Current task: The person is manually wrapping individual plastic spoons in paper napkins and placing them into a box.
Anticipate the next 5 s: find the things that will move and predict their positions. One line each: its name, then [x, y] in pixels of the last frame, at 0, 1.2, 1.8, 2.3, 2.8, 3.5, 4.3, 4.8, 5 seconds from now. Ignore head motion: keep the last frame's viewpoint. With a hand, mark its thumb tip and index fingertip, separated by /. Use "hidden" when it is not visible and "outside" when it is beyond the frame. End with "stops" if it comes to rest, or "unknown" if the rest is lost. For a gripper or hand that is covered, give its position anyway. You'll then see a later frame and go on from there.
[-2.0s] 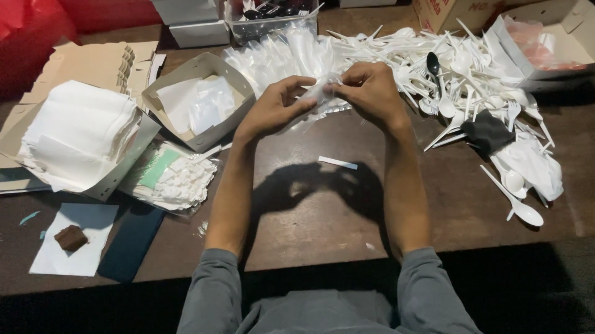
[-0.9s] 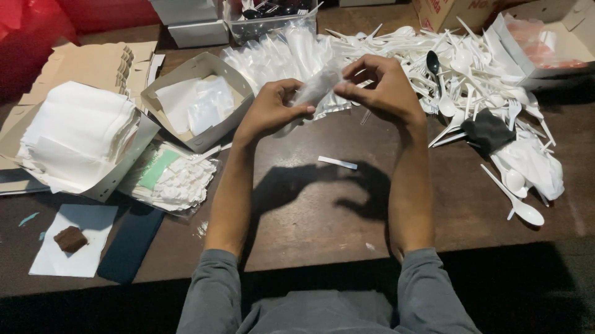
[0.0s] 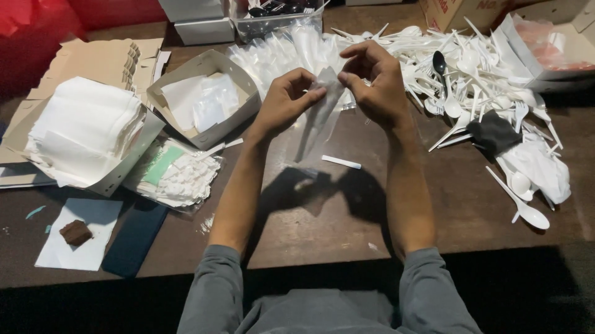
clear plastic sleeve with napkin-wrapped cutlery: [318, 116] [289, 96] [298, 92] [309, 124] [296, 96] [289, 63] [314, 119] [314, 119] [314, 114]
left hand: [325, 93]/[319, 89] [247, 46]/[248, 47] [248, 53]/[249, 50] [300, 75]/[297, 68] [249, 51]/[243, 51] [225, 44]/[220, 49] [283, 63]/[281, 42] [319, 104]/[320, 105] [317, 100]/[320, 100]
right hand: [341, 75]/[341, 58] [314, 103]/[317, 104] [344, 76]/[344, 85] [296, 95]/[295, 90] [343, 82]/[345, 91] [346, 73]/[350, 50] [315, 87]/[316, 90] [323, 78]/[332, 44] [334, 72]/[337, 76]

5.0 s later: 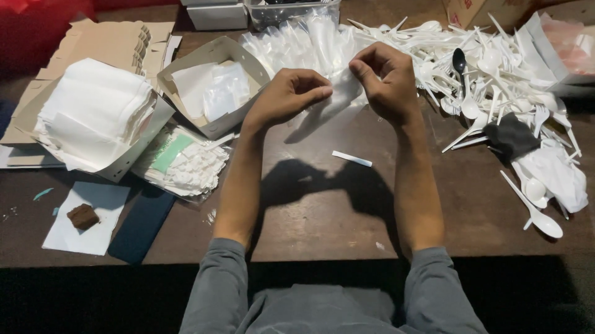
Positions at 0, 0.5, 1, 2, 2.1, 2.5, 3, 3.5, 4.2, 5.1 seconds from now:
clear plastic sleeve with napkin-wrapped cutlery: [327, 107] [328, 101] [344, 87] [330, 119] [322, 136] [315, 156] [317, 158] [322, 155] [323, 151] [325, 144]
paper-wrapped toothpick: [352, 159] [352, 159] [352, 159] [352, 159] [352, 159] [354, 154] [367, 141] [341, 140] [329, 138] hidden
left hand: [331, 92]/[334, 92] [329, 89]/[331, 83] [307, 87]/[307, 87] [320, 133]/[315, 129] [314, 147]/[305, 142] [310, 164]/[306, 154] [311, 166]/[312, 154] [316, 165]/[317, 151] [323, 160]/[324, 144] [322, 117]/[324, 113]
right hand: [351, 63]/[354, 68] [350, 65]/[350, 75] [391, 46]/[388, 59] [395, 69]/[386, 80] [364, 138]/[369, 137] [354, 157]/[358, 154] [369, 141]/[368, 136] [353, 135]/[353, 128] [343, 129]/[351, 98] [345, 110]/[340, 104]

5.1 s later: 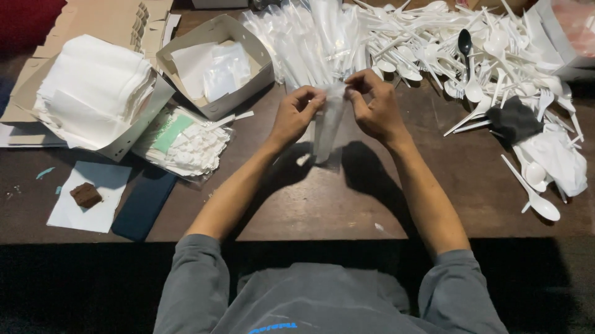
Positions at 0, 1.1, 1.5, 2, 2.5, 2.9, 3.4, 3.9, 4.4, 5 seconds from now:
clear plastic sleeve with napkin-wrapped cutlery: [328, 125] [312, 72] [318, 77] [323, 94] [306, 70] [323, 98] [328, 87] [325, 86] [327, 88] [329, 89]
left hand: [325, 98]/[328, 95] [296, 18]/[285, 9] [304, 21]/[294, 1] [319, 42]/[317, 40] [273, 16]/[270, 15] [327, 55]/[324, 50] [322, 52]/[321, 43] [319, 38]/outside [322, 48]/[321, 40] [303, 56]/[319, 46]
right hand: [349, 91]/[344, 85] [333, 73]/[332, 75] [329, 78]/[333, 88] [324, 76]/[325, 85] [359, 88]/[361, 100] [325, 68]/[324, 70] [342, 52]/[346, 36] [351, 45]/[349, 44] [345, 51]/[346, 49] [359, 53]/[352, 51]

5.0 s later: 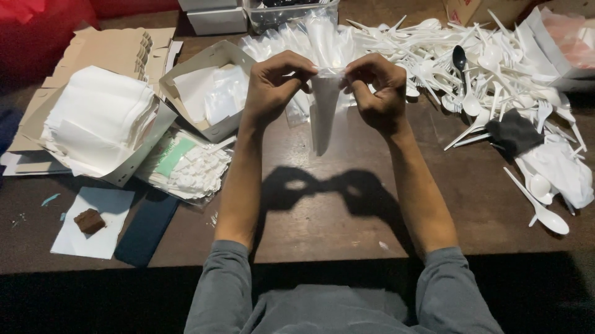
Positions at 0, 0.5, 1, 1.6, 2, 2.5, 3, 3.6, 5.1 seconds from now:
clear plastic sleeve with napkin-wrapped cutlery: [326, 111] [329, 116] [323, 123] [324, 132] [318, 128] [317, 125] [330, 110] [344, 114] [293, 82]
left hand: [299, 80]/[315, 71] [322, 75]/[320, 76] [315, 74]/[292, 60] [324, 83]/[309, 71] [317, 80]/[307, 66] [314, 74]/[300, 63] [318, 84]/[318, 64] [315, 81]/[313, 78] [263, 74]/[255, 73]
right hand: [354, 77]/[347, 75] [342, 74]/[348, 77] [345, 75]/[342, 75] [341, 85]/[341, 90] [341, 77]/[341, 67] [334, 80]/[336, 77] [337, 87]/[336, 91] [354, 78]/[353, 83] [304, 104]/[300, 95]

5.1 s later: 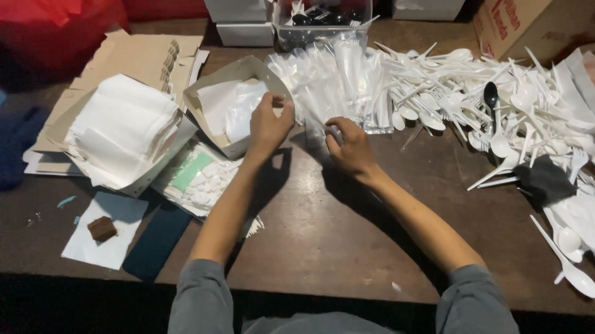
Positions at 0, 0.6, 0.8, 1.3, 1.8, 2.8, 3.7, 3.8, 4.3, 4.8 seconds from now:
clear plastic sleeve with napkin-wrapped cutlery: [321, 116] [310, 90] [310, 92] [304, 95] hidden hidden hidden hidden hidden hidden
white plastic spoon: hidden hidden hidden hidden hidden hidden [462, 148] [427, 147] [346, 199] [350, 204]
left hand: [290, 103]/[281, 100] [292, 114]/[287, 112] [293, 113]/[288, 112] [298, 113]/[295, 108] [401, 153]/[399, 150] [538, 162]/[520, 160] [458, 180]/[449, 182] [411, 156]/[405, 160] [348, 176]/[344, 164] [412, 150]/[410, 145]
right hand: [328, 134]/[325, 125] [297, 85]/[299, 79] [294, 81]/[297, 82] [306, 81]/[308, 76] [420, 132]/[422, 131] [534, 183]/[536, 182] [463, 154]/[469, 148] [426, 157]/[432, 148] [345, 199]/[347, 196] [433, 163]/[437, 162]

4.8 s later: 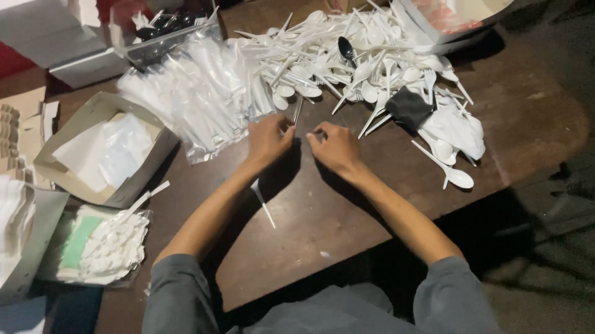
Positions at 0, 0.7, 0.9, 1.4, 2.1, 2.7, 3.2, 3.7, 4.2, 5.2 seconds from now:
white plastic fork: hidden [343, 94] [343, 95] [282, 121] [263, 189] [267, 194] stops
paper-wrapped toothpick: [139, 202] [139, 202] [139, 202] [139, 202] [139, 202] [139, 202] [135, 206] [137, 205] [211, 169] [190, 176]
left hand: [294, 128]/[292, 124] [339, 93]/[341, 88] [341, 89]/[343, 82] [271, 94]/[268, 87] [250, 173]/[248, 166] [214, 159]/[213, 155] [118, 222]/[111, 212] [114, 222]/[110, 217] [195, 183]/[195, 183] [96, 166]/[93, 157]
right hand: [310, 135]/[315, 132] [345, 91]/[347, 91] [344, 90]/[346, 90] [294, 140]/[302, 135] [254, 199]/[258, 198] [224, 186]/[238, 183] [149, 209]/[134, 200] [151, 206]/[144, 203] [220, 163]/[218, 160] [116, 156]/[116, 149]

